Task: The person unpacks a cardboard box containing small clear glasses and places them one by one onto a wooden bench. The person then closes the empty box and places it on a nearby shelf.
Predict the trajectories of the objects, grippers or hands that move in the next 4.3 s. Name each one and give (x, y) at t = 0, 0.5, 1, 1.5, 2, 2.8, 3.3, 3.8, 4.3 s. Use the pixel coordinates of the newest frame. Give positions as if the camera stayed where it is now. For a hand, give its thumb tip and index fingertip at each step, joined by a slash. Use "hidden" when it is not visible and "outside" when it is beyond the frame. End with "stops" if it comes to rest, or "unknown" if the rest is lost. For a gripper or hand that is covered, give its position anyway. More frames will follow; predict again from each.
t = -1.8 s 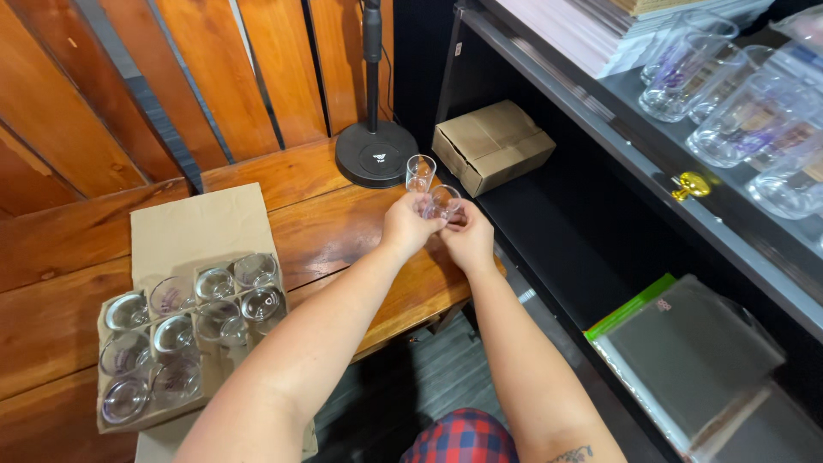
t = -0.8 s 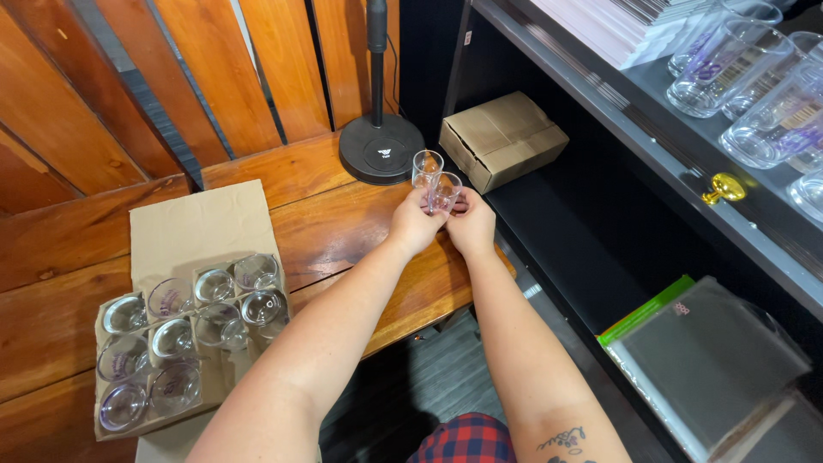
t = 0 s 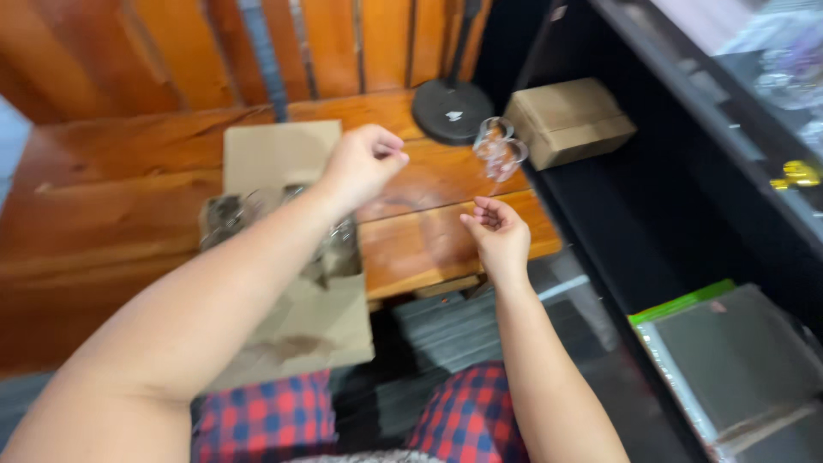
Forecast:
small clear glass: (263, 273) (263, 273) (261, 277) (264, 275) (264, 271) (289, 240) (419, 215) (497, 220) (514, 196)
left hand: (401, 158)/(401, 145) (251, 270)/(248, 247) (225, 305)/(226, 278) (228, 300)/(232, 280) (235, 301)/(234, 268) (258, 277)/(254, 225) (409, 237)/(408, 192) (495, 233)/(487, 206) (521, 214)/(511, 194)
right hand: (460, 216)/(477, 200) (337, 270)/(346, 246) (266, 290)/(259, 262) (263, 297)/(260, 265) (257, 299)/(262, 264) (271, 275)/(281, 226) (397, 249)/(430, 200) (484, 234)/(514, 207) (512, 205)/(537, 185)

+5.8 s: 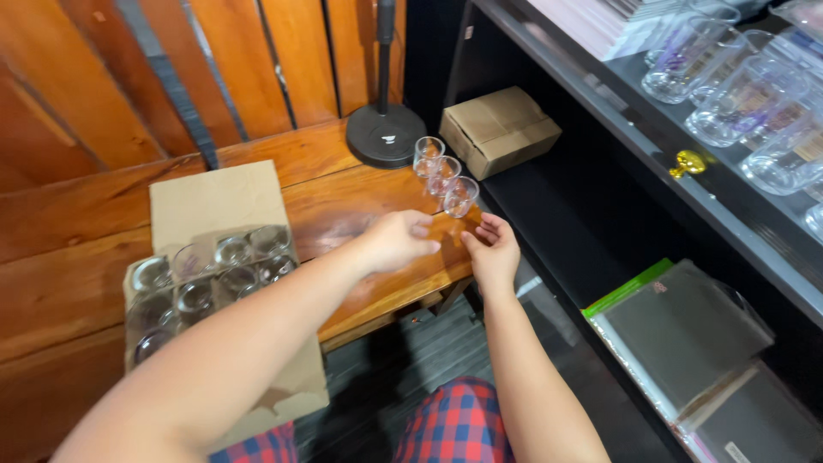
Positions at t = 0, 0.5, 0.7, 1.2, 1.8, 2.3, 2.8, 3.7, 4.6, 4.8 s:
small clear glass: (238, 283) (238, 283) (238, 283) (229, 287) (229, 288) (223, 279) (357, 244) (467, 224) (467, 217) (469, 215)
left hand: (438, 248)/(429, 221) (193, 291)/(192, 273) (163, 318)/(158, 301) (208, 321)/(200, 286) (209, 316)/(199, 285) (199, 315)/(186, 269) (347, 274)/(339, 236) (472, 242)/(460, 231) (473, 234)/(461, 217) (477, 239)/(457, 223)
right hand: (463, 234)/(483, 215) (328, 272)/(337, 253) (259, 304)/(266, 276) (228, 316)/(232, 275) (217, 323)/(226, 280) (208, 312)/(223, 265) (331, 276)/(362, 229) (461, 238)/(484, 219) (459, 226)/(485, 209) (464, 237)/(491, 219)

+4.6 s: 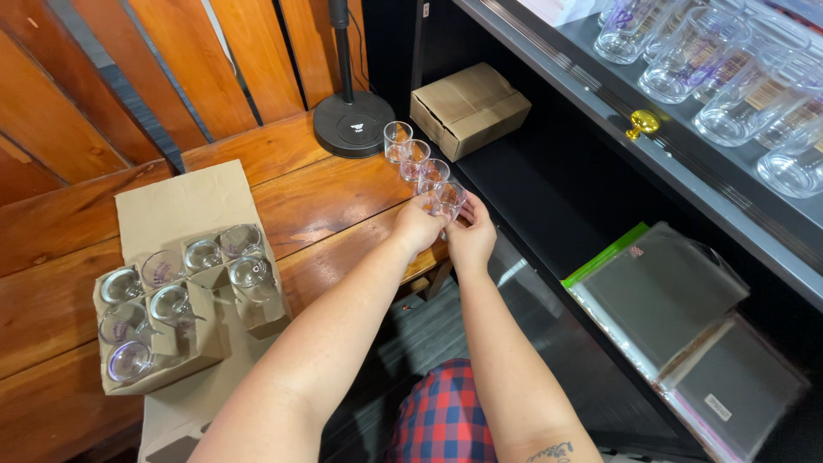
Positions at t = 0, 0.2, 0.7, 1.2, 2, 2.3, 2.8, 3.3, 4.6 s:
small clear glass: (252, 277) (252, 277) (252, 277) (254, 276) (256, 275) (253, 277) (270, 244) (317, 225) (375, 166)
left hand: (454, 217)/(441, 202) (457, 222)/(437, 207) (425, 243)/(420, 238) (275, 289)/(284, 279) (219, 311)/(216, 283) (207, 304)/(216, 282) (226, 252)/(228, 254) (306, 236)/(295, 231) (385, 179)/(367, 161)
right hand: (439, 211)/(463, 191) (444, 221)/(470, 201) (425, 228)/(431, 223) (284, 270)/(282, 261) (250, 304)/(259, 267) (238, 306)/(249, 274) (250, 263)/(272, 234) (300, 262)/(331, 225) (377, 179)/(388, 167)

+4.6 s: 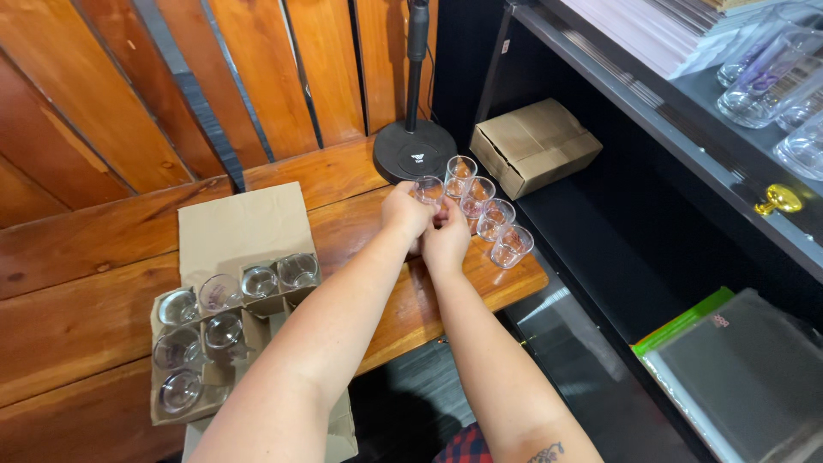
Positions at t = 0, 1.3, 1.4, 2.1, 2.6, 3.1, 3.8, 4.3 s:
small clear glass: (222, 332) (222, 332) (222, 332) hidden hidden (210, 335) (201, 341) (208, 322)
left hand: (439, 211)/(421, 189) (445, 212)/(424, 201) (444, 214)/(424, 202) (344, 280)/(337, 254) (203, 355)/(208, 325) (190, 366)/(180, 338) (189, 361)/(184, 332) (184, 345)/(176, 320)
right hand: (432, 209)/(443, 198) (440, 211)/(440, 194) (442, 213)/(442, 194) (327, 274)/(333, 249) (212, 352)/(205, 323) (213, 361)/(209, 318) (211, 371)/(199, 326) (202, 352)/(209, 301)

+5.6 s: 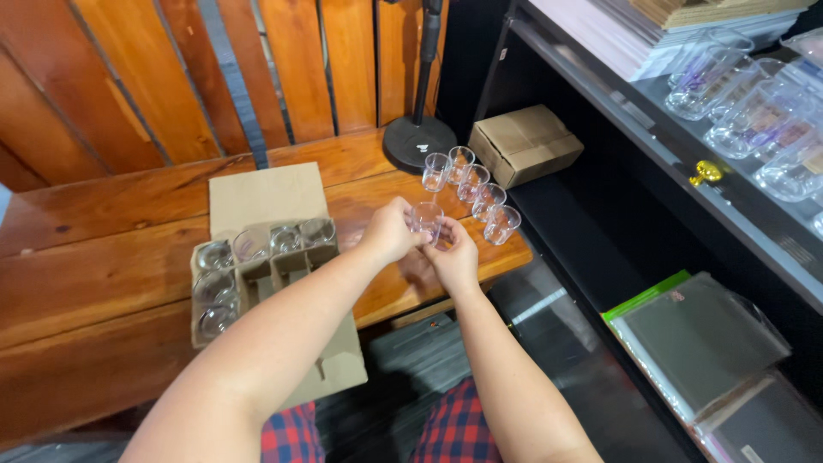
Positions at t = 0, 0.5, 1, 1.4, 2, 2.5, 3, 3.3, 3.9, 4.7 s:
small clear glass: (427, 220) (445, 204) (453, 189) stops
left hand: (427, 241)/(412, 216) (449, 219)/(434, 203) (454, 208)/(438, 197) (452, 204)/(438, 197) (455, 208)/(441, 199) (394, 226)/(383, 215) (177, 320)/(165, 301) (178, 347)/(173, 324) (174, 348)/(174, 321) (171, 333)/(168, 313)
right hand: (422, 243)/(437, 217) (442, 216)/(457, 204) (451, 207)/(463, 200) (451, 205)/(461, 201) (451, 207)/(461, 203) (396, 216)/(399, 215) (235, 293)/(239, 277) (202, 335)/(196, 312) (192, 347)/(208, 317) (165, 346)/(194, 309)

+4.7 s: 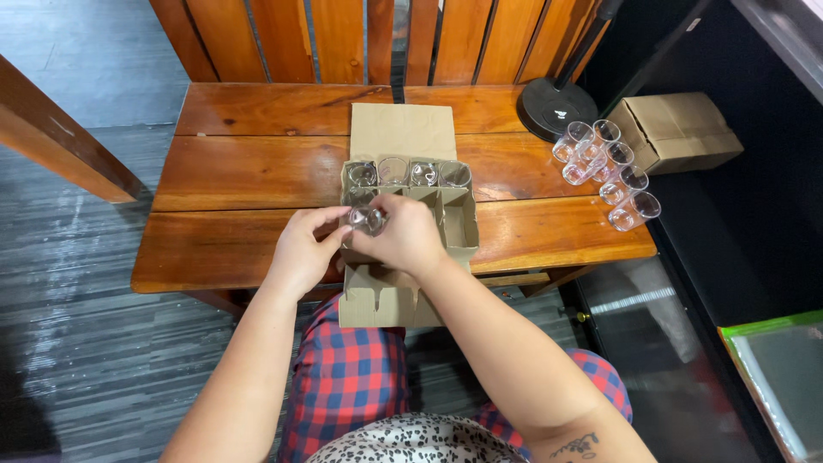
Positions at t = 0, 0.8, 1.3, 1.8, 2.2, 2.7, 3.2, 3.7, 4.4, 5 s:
small clear glass: (366, 220) (475, 169) (549, 185) (585, 200) (594, 194) stops
left hand: (351, 228)/(347, 210) (492, 193)/(469, 147) (554, 210)/(552, 173) (585, 221)/(587, 183) (600, 215)/(596, 185) (602, 210)/(587, 190) (603, 214)/(584, 193) (513, 191)/(502, 167) (356, 229)/(343, 195) (352, 233)/(348, 198)
right hand: (350, 237)/(370, 213) (487, 199)/(507, 166) (552, 210)/(577, 192) (583, 217)/(606, 208) (599, 220)/(615, 206) (599, 216)/(622, 202) (602, 218)/(612, 208) (579, 221)/(582, 214) (375, 225)/(383, 194) (369, 233)/(377, 204)

